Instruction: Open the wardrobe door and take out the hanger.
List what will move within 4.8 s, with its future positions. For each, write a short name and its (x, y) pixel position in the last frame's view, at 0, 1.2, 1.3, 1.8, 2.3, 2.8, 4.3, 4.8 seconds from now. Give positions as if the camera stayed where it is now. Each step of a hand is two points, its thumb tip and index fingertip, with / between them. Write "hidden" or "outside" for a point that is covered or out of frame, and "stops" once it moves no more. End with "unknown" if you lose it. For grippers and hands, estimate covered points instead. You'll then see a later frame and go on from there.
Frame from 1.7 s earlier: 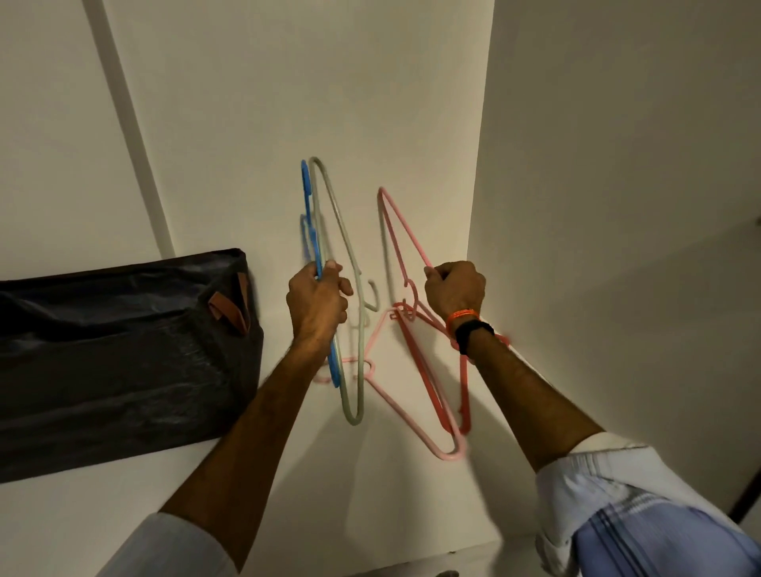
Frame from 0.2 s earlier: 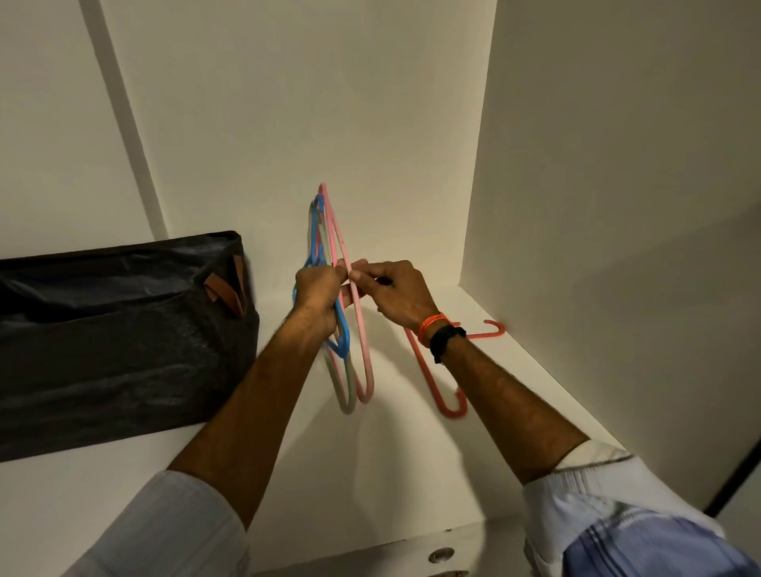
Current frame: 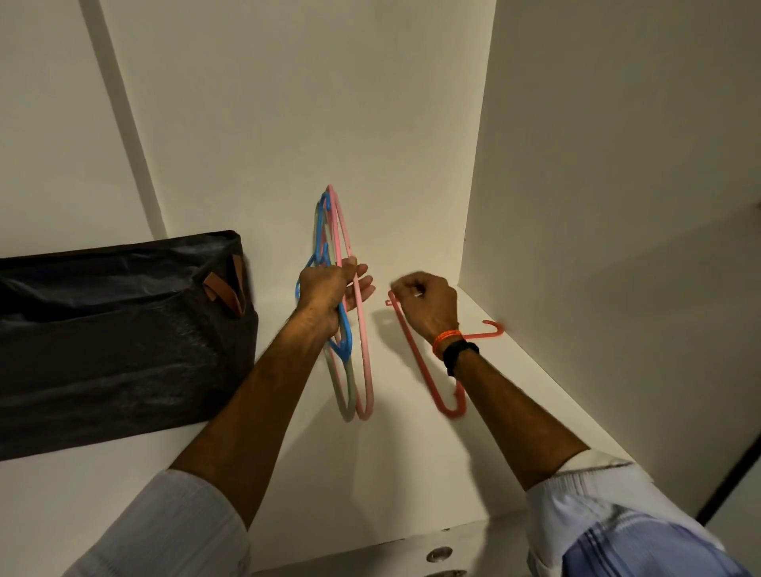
blue plastic hanger: (323, 262) (324, 273) (333, 275) (363, 287) (454, 349) outside hidden hidden
gray-green plastic hanger: (337, 339) (336, 316) (340, 319) (375, 325) (466, 348) outside hidden hidden
pink plastic hanger: (351, 292) (341, 297) (346, 300) (381, 299) (487, 353) outside hidden hidden
pink plastic hanger: (339, 303) (342, 314) (348, 317) (376, 320) (466, 364) outside hidden hidden
red plastic hanger: (434, 355) (354, 287) (361, 290) (385, 298) (467, 389) hidden hidden hidden
left hand: (354, 260)/(352, 265) (347, 264)/(351, 268) (352, 265)/(359, 268) (382, 274)/(387, 267) (475, 398)/(491, 375) unknown
right hand: (394, 283)/(395, 286) (351, 286)/(343, 283) (355, 293)/(348, 296) (370, 315)/(366, 314) (448, 414)/(439, 388) unknown

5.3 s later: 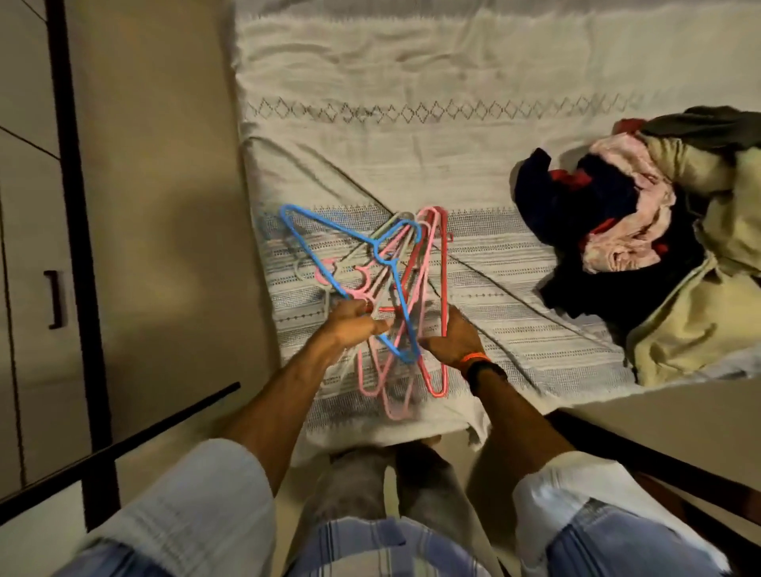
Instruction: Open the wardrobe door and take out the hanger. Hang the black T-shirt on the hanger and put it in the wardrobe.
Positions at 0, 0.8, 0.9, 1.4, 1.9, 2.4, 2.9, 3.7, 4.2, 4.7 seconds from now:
pink plastic hanger: (390, 303) (388, 277) stops
pink plastic hanger: (402, 319) (400, 289) stops
black T-shirt with white lettering: (708, 128) (708, 128) (708, 128) (708, 128) (708, 128) (708, 128) (707, 162) (750, 183) (707, 168) (563, 165)
beige trousers: (708, 268) (708, 268) (708, 268) (708, 268) (708, 268) (743, 243) (714, 251) (728, 282) stops
left hand: (396, 322)/(377, 319) (441, 302)/(431, 284) (471, 294)/(461, 277) (657, 267)/(642, 253) (729, 244)/(715, 237) outside/(755, 216) (716, 225)/(671, 207) outside outside (585, 174)/(559, 173)
right hand: (416, 341)/(441, 309) (467, 317)/(481, 302) (499, 308)/(512, 291) (676, 281)/(680, 268) (746, 257)/outside outside outside outside outside outside

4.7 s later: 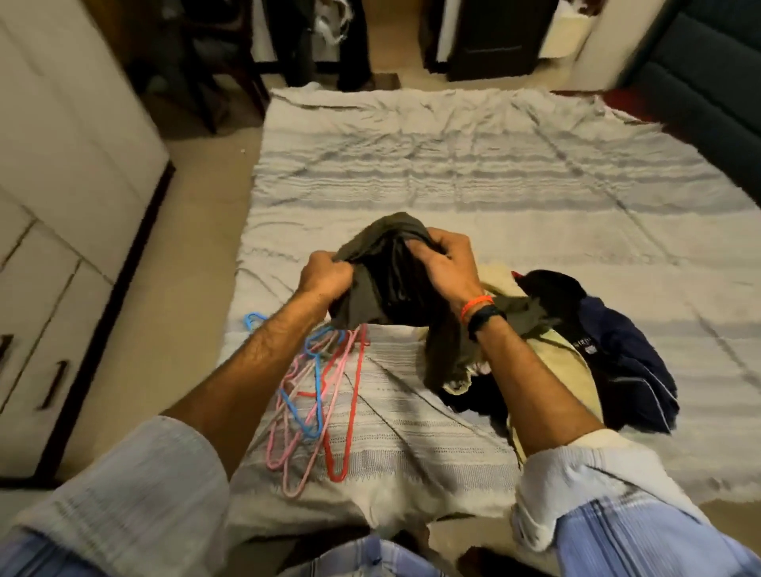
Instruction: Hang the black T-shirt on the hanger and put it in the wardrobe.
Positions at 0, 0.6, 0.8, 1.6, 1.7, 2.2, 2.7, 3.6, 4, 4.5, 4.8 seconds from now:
black T-shirt with white lettering: (398, 280) (190, 401) (35, 515) outside outside outside outside outside outside outside outside
left hand: (351, 266)/(350, 269) (98, 362)/(86, 346) outside outside outside unknown
right hand: (407, 243)/(417, 257) (87, 366)/(122, 347) (6, 512)/(58, 482) unknown

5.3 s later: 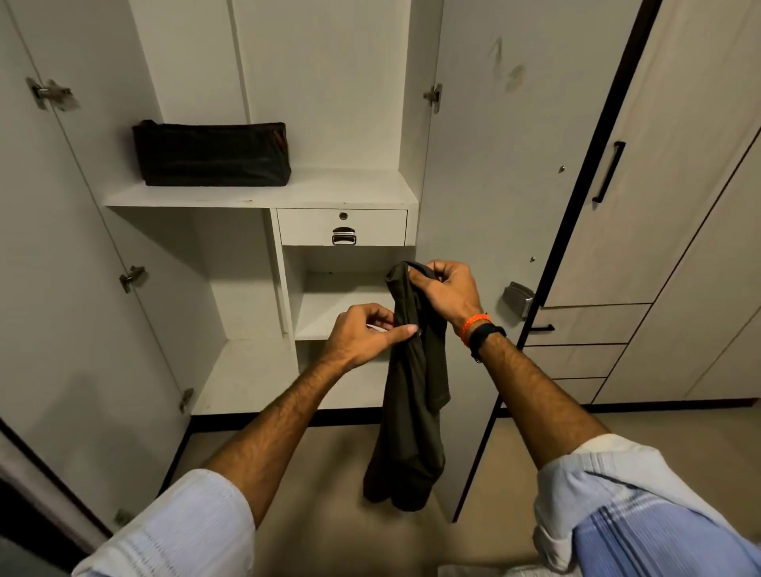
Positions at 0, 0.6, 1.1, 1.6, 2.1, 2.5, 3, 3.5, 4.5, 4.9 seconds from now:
black T-shirt with white lettering: (413, 387) (361, 418) (378, 401) (357, 405) (344, 453) (446, 523) outside outside outside outside
left hand: (413, 326)/(397, 325) (397, 302)/(400, 296) (351, 317)/(346, 310) (351, 312)/(340, 338) (387, 362)/(380, 390) (513, 443)/(509, 480) outside outside outside outside
right hand: (410, 269)/(416, 285) (404, 315)/(402, 303) (416, 312)/(413, 316) (409, 318)/(403, 322) (434, 400)/(433, 399) (552, 502)/(548, 500) outside outside outside outside

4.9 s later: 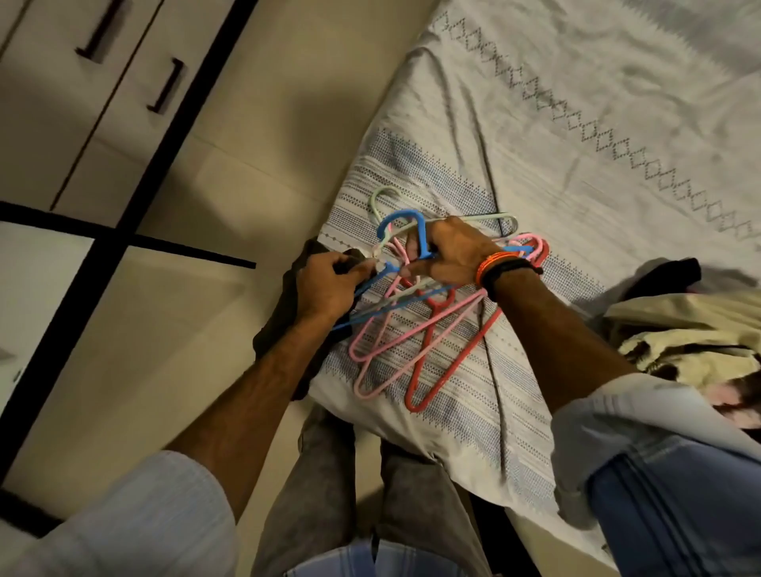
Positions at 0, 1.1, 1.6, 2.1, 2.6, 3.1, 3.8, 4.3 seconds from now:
blue plastic hanger: (416, 274) outside hidden hidden hidden hidden hidden hidden
black T-shirt with white lettering: (291, 315) outside outside outside hidden outside outside outside

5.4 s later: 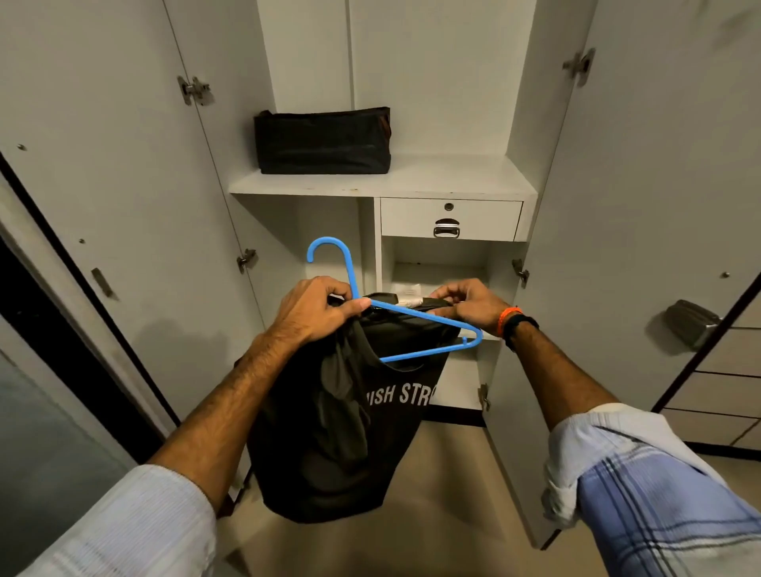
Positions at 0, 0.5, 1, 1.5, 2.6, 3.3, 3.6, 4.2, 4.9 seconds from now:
blue plastic hanger: (363, 319) (365, 313) (355, 313) (368, 304) (392, 313) (400, 320) (397, 327) (398, 315) (390, 310)
black T-shirt with white lettering: (345, 404) (365, 388) (355, 393) (361, 397) (384, 394) (398, 396) (385, 407) (389, 402) (368, 398)
left hand: (368, 298)/(356, 308) (360, 291)/(343, 296) (349, 295)/(330, 305) (379, 301)/(365, 301) (314, 286)/(307, 282) (375, 318)/(368, 308) (359, 287)/(353, 279) (388, 297)/(387, 302) (377, 292)/(372, 294)
right hand: (433, 315)/(429, 307) (445, 294)/(452, 288) (425, 279)/(430, 272) (375, 282)/(364, 279) (438, 298)/(427, 294) (443, 302)/(431, 297) (439, 308)/(430, 301) (439, 284)/(435, 283) (423, 297)/(437, 295)

